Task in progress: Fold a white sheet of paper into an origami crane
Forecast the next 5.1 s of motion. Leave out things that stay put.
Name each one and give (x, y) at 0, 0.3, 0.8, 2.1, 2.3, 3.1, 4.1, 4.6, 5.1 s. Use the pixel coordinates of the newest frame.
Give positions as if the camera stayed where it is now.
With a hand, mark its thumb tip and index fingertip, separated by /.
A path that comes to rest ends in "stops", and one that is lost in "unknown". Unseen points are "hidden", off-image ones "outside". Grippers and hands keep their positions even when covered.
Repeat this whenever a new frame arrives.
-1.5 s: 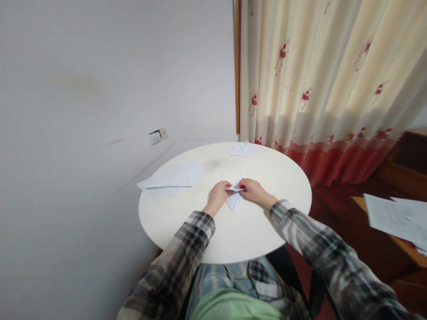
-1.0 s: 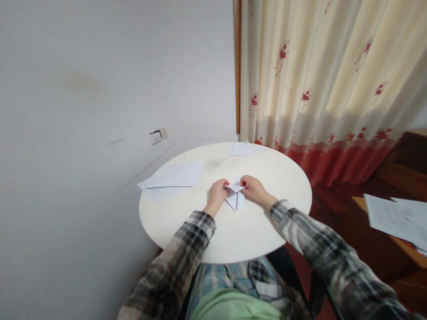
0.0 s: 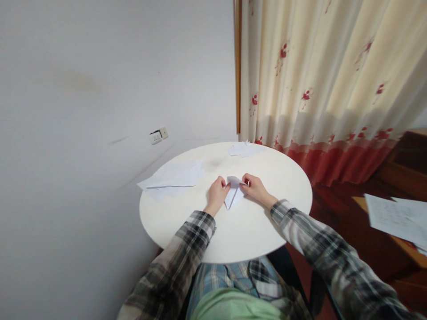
left hand: (229, 184)/(226, 186) (229, 186)/(227, 189) (234, 183)/(233, 188) (237, 193)/(241, 191) (235, 192)/(239, 192) (235, 191)/(236, 188) (242, 203)/(237, 192) (244, 208)/(241, 192) (242, 204)/(241, 192)

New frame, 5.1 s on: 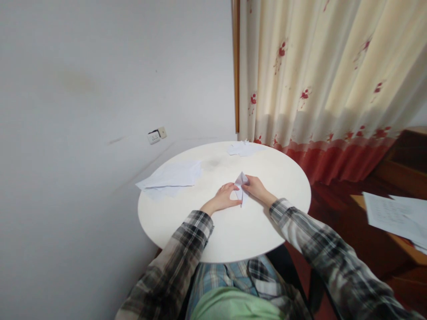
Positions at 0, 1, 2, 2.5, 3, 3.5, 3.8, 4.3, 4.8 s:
left hand: (241, 204)/(240, 191) (241, 210)/(240, 190) (234, 192)/(233, 189) (233, 192)/(232, 191) (232, 190)/(230, 192) (233, 191)/(231, 193) (233, 192)/(230, 193) (234, 194)/(230, 194) (236, 188)/(232, 196)

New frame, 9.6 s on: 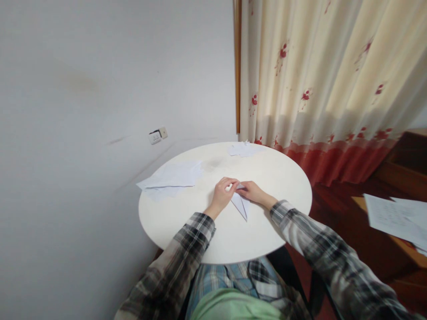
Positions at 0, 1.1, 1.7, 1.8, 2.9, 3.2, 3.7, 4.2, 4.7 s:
folded white origami paper: (240, 199) (236, 193) (236, 193) (236, 193) (236, 189) stops
left hand: (238, 183)/(239, 184) (230, 190)/(232, 183) (231, 189)/(234, 189) (235, 189)/(236, 189) (237, 193)/(239, 187) (236, 192)/(238, 190) (237, 193)/(236, 192) (238, 195)/(235, 192) (236, 193)/(238, 186)

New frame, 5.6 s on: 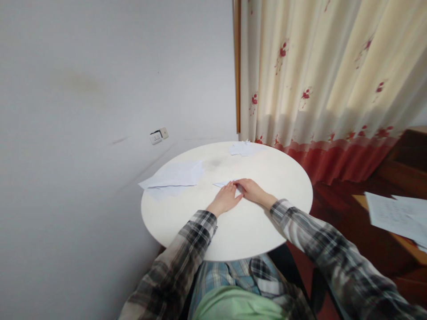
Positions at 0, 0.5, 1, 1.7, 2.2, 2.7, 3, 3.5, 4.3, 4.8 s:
left hand: (242, 195)/(237, 185) (241, 194)/(237, 184) (241, 195)/(237, 185) (239, 190)/(235, 193) (239, 192)/(239, 194) (238, 193)/(240, 186) (237, 191)/(238, 189) (232, 187)/(234, 186) (232, 188)/(233, 187) (232, 189)/(238, 184)

